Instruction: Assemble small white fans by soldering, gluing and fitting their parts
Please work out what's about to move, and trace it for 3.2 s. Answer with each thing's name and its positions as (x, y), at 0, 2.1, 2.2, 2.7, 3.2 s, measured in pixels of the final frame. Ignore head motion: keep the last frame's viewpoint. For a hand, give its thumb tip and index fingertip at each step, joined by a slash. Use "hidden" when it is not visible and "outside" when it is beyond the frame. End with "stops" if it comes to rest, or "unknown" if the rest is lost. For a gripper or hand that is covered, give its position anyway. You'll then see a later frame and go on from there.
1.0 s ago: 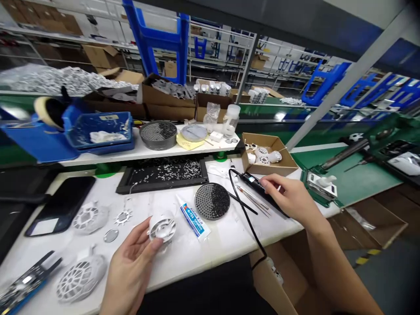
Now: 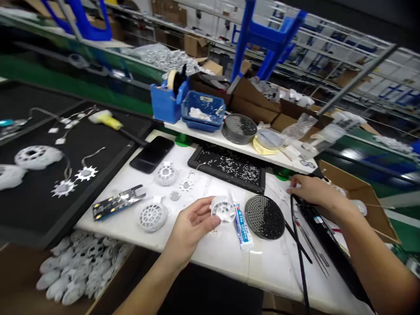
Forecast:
black and white hand screwdriver: hidden (274, 253) (272, 251) (261, 252) (278, 259)
left hand: (222, 217)/(219, 199) (231, 224)/(222, 201) (231, 225)/(222, 202) (229, 230)/(221, 203) (226, 225)/(218, 201)
right hand: (289, 189)/(292, 187) (249, 248)/(252, 230) (250, 248)/(254, 231) (235, 242)/(241, 224) (253, 254)/(258, 234)

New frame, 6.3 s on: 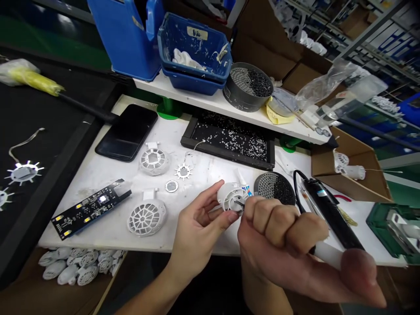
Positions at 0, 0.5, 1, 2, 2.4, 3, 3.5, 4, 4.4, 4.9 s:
white cylindrical fan housing: (232, 198) (230, 197) (229, 202) (228, 204) (256, 239) (247, 222) (251, 232) (254, 237) hidden hidden
black and white hand screwdriver: (310, 249) (296, 243) (285, 262) (295, 156) (295, 161) stops
left hand: (239, 211)/(225, 181) (237, 213)/(223, 185) (235, 217)/(222, 187) (232, 217)/(213, 179) (273, 261)/(249, 216) (254, 233)/(232, 195) (256, 258)/(237, 213) (210, 239)/(215, 236) (198, 250)/(204, 232) (99, 218)/(96, 191)
right hand: (367, 265)/(297, 255) (344, 273)/(286, 252) (336, 302)/(282, 274) (295, 159)/(288, 151) (252, 251)/(256, 219) (302, 196)/(293, 173) (251, 250)/(246, 224) (249, 248)/(234, 227) (209, 245)/(206, 245) (210, 244)/(205, 246)

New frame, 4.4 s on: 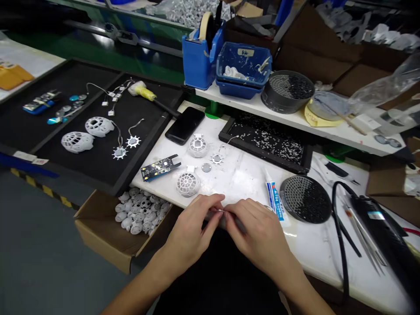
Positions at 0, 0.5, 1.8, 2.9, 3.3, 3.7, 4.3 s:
white cylindrical fan housing: hidden hidden hidden hidden (262, 214) (278, 225) (301, 224)
circuit board with blue battery: (160, 167) (160, 166) (222, 209) (226, 207) (213, 208) (207, 215) (230, 223)
left hand: (219, 214)/(226, 200) (164, 172)/(164, 157) (211, 221)/(228, 199) (214, 218)/(233, 198) (205, 219)/(212, 194) (201, 226)/(207, 200) (228, 236)/(223, 203)
right hand: (228, 215)/(225, 216) (229, 211)/(225, 213) (237, 212)/(231, 214) (237, 209)/(230, 209) (253, 225)/(265, 195) (268, 234)/(277, 209) (286, 234)/(301, 203)

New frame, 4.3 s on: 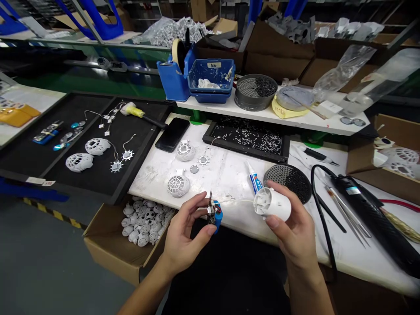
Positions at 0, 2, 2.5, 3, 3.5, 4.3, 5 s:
white cylindrical fan housing: (272, 204) (235, 192) (236, 196) (293, 227) (245, 206) (242, 195) hidden
circuit board with blue battery: (213, 213) hidden hidden (266, 246) (217, 217) (210, 216) (204, 206)
left hand: (212, 225)/(204, 195) (242, 194)/(246, 184) (242, 195)/(246, 185) outside/(249, 245) (225, 225)/(216, 201) (217, 220)/(218, 199) (210, 213)/(210, 192)

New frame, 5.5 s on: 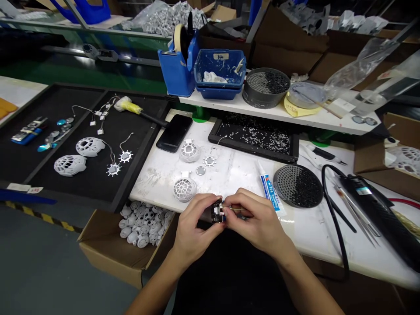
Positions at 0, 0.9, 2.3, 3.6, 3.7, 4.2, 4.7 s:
white cylindrical fan housing: hidden (247, 205) (245, 214) (246, 207) (245, 207) (247, 208) (248, 210)
circuit board with blue battery: (214, 213) (160, 171) (157, 173) stops
white star-shaped LED board with wire: (209, 161) (209, 161) (209, 161) (248, 206) stops
left hand: (221, 217)/(222, 199) (167, 177)/(159, 157) (256, 234)/(249, 205) (243, 217)/(237, 170) (243, 217)/(237, 171) (247, 218)/(239, 171) (249, 220)/(253, 197)
right hand: (226, 211)/(224, 211) (245, 216)/(238, 192) (243, 172)/(239, 163) (247, 216)/(241, 197) (247, 215)/(240, 197) (248, 217)/(243, 194) (267, 217)/(261, 210)

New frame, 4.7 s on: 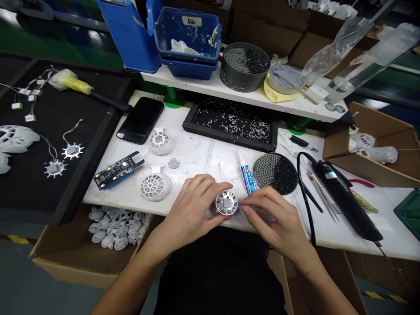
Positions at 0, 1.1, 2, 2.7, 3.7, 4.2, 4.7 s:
white fan grille with square opening: (161, 141) (160, 143) (228, 201) stops
black corded electric screwdriver: (347, 199) (347, 199) (347, 199) (347, 199) (392, 194) (395, 187) (401, 172)
left hand: (228, 214)/(232, 190) (230, 218)/(227, 193) (230, 214)/(222, 167) (225, 221)/(225, 171) (230, 210)/(225, 177) stops
right hand: (246, 210)/(240, 204) (153, 154)/(151, 130) (227, 218)/(224, 189) (223, 217)/(225, 187) (381, 208)/outside unknown

